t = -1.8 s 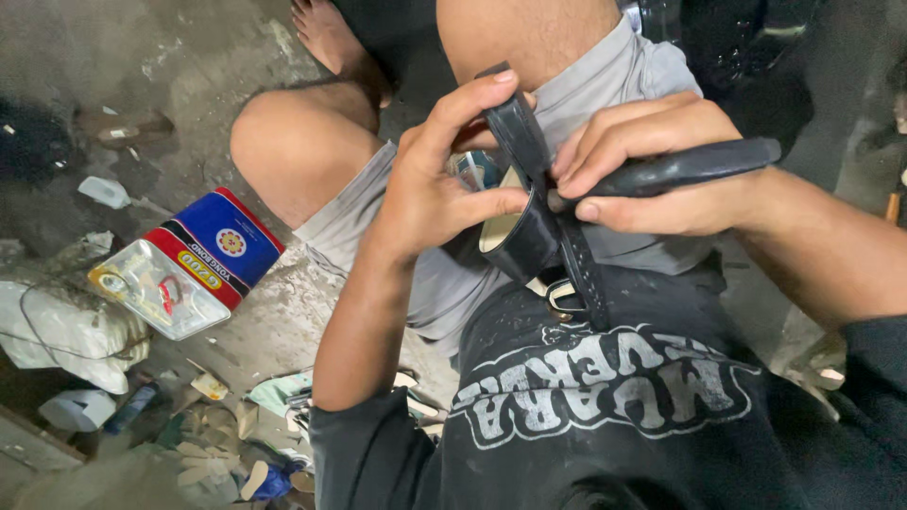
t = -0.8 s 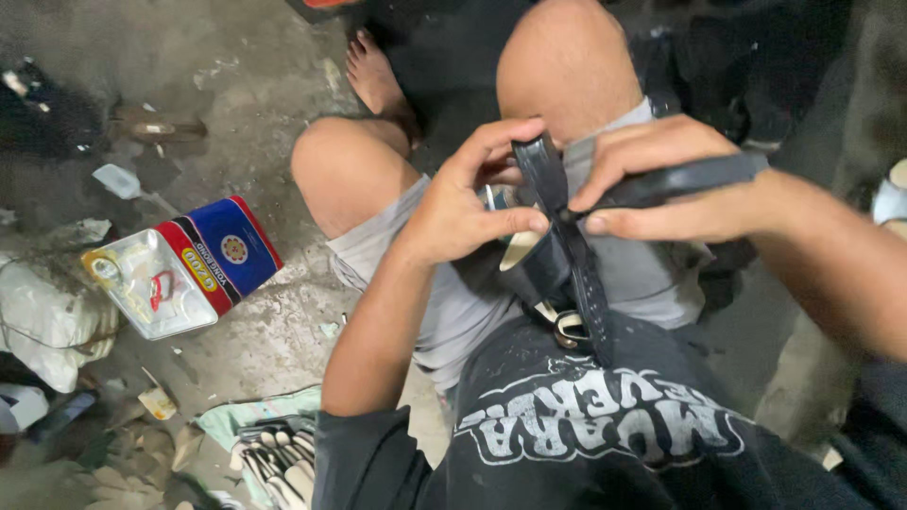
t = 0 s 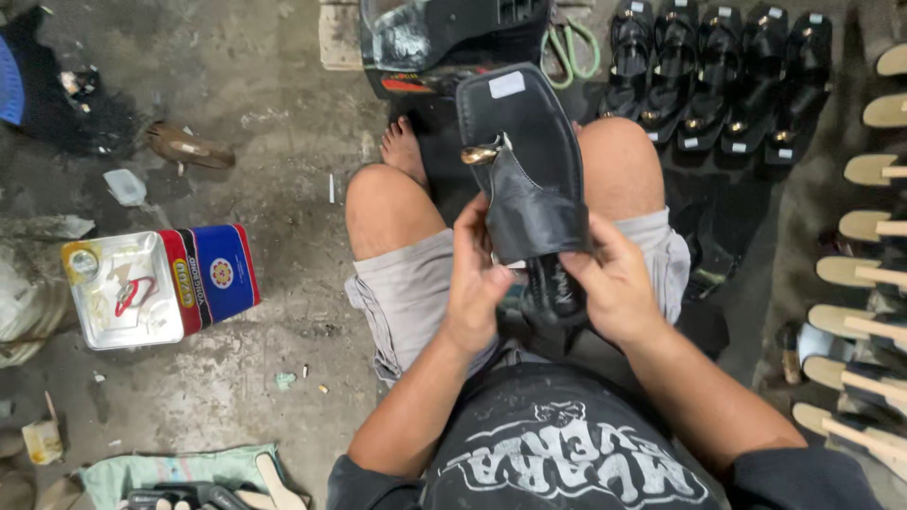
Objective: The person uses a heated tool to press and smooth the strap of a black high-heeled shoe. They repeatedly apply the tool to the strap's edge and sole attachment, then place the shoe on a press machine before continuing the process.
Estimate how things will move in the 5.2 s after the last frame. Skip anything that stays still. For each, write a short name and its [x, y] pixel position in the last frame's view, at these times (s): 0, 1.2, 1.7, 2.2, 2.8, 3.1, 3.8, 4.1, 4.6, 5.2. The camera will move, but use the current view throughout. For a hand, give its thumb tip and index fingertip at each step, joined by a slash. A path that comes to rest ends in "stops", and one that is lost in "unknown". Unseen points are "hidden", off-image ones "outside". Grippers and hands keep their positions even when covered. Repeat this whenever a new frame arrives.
black sandal with gold toe ring: [527, 191] [520, 277] [505, 292] [486, 253] [486, 257] [532, 307] [556, 302] [562, 311] [564, 307] [558, 282]
left hand: [513, 280]/[497, 201] [467, 262]/[492, 223] [475, 244]/[486, 214] [460, 268]/[400, 179] [477, 261]/[414, 176] [486, 296]/[431, 221] [513, 317]/[511, 289] [516, 326]/[515, 285] [520, 314]/[518, 296] [528, 301]/[533, 277]
right hand: [562, 264]/[562, 216] [554, 320]/[544, 304] [555, 342]/[540, 313] [551, 311]/[529, 257] [546, 318]/[532, 269] [590, 343]/[558, 293] [641, 336]/[592, 290] [642, 345]/[591, 297] [636, 337]/[588, 293] [624, 311]/[576, 269]

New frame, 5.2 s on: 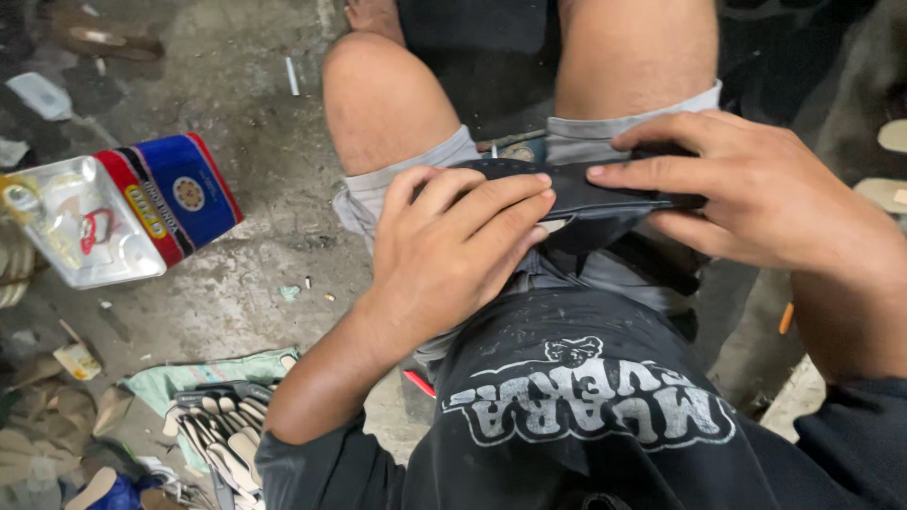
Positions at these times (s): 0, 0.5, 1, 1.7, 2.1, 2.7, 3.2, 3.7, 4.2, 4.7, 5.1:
black sandal with gold toe ring: [574, 198] [590, 202] [579, 232] [506, 236] [512, 249] [506, 241] [520, 245] [529, 243] [487, 166] [602, 89] [525, 129]
small black-handled hammer: [649, 259] [649, 259] [649, 259] [630, 254] [710, 195] [610, 224] [632, 199] [617, 141] [643, 193] [663, 233] [676, 259]
left hand: [535, 234]/[541, 203] [523, 221]/[519, 191] [539, 251]/[477, 118] [462, 165]/[454, 82] [493, 229]/[487, 130] [506, 236]/[486, 149] [520, 228]/[504, 131] [519, 223]/[504, 119] [513, 241]/[454, 138] [569, 365]/[465, 219] [487, 145]/[500, 114]
right hand: [657, 222]/[597, 175] [646, 215]/[633, 157] [665, 270]/[674, 204] [629, 277]/[617, 214] [657, 209]/[648, 171] [548, 225]/[551, 209] [548, 210]/[536, 195] [528, 151]/[523, 126] [648, 270]/[652, 191] [606, 200]/[575, 146] [572, 197]/[553, 158]

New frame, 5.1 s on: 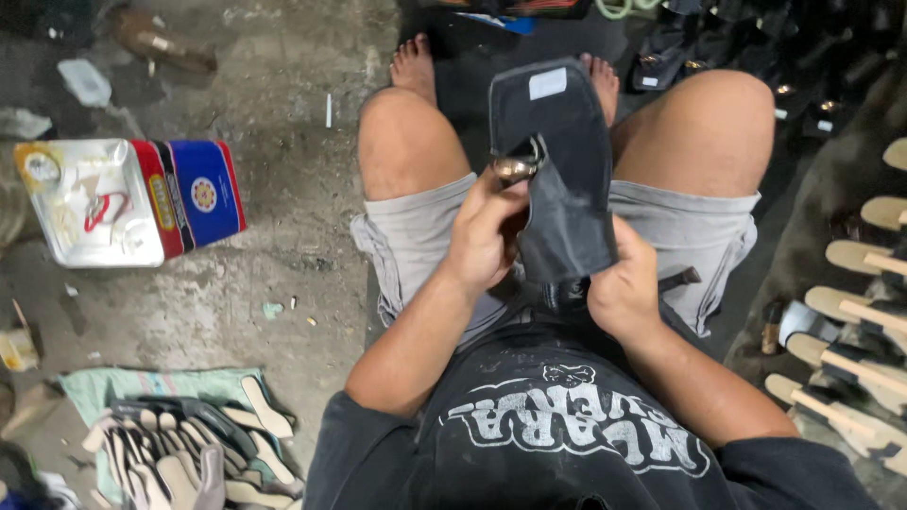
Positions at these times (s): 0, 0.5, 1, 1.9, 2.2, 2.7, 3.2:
black sandal with gold toe ring: [556, 184] [546, 215] [530, 236] [550, 190] [533, 209] [496, 187] [762, 99]
left hand: [523, 189]/[536, 168] [551, 207]/[539, 217] [502, 181]/[521, 137] [531, 214]/[551, 193] [533, 202]/[524, 203] [530, 163]/[513, 123] [564, 33]/outside
right hand: [584, 246]/[574, 211] [568, 263]/[558, 248] [564, 274]/[556, 258] [580, 242]/[568, 229] [570, 253]/[555, 241] [564, 287]/[551, 254] [729, 174]/[699, 171]

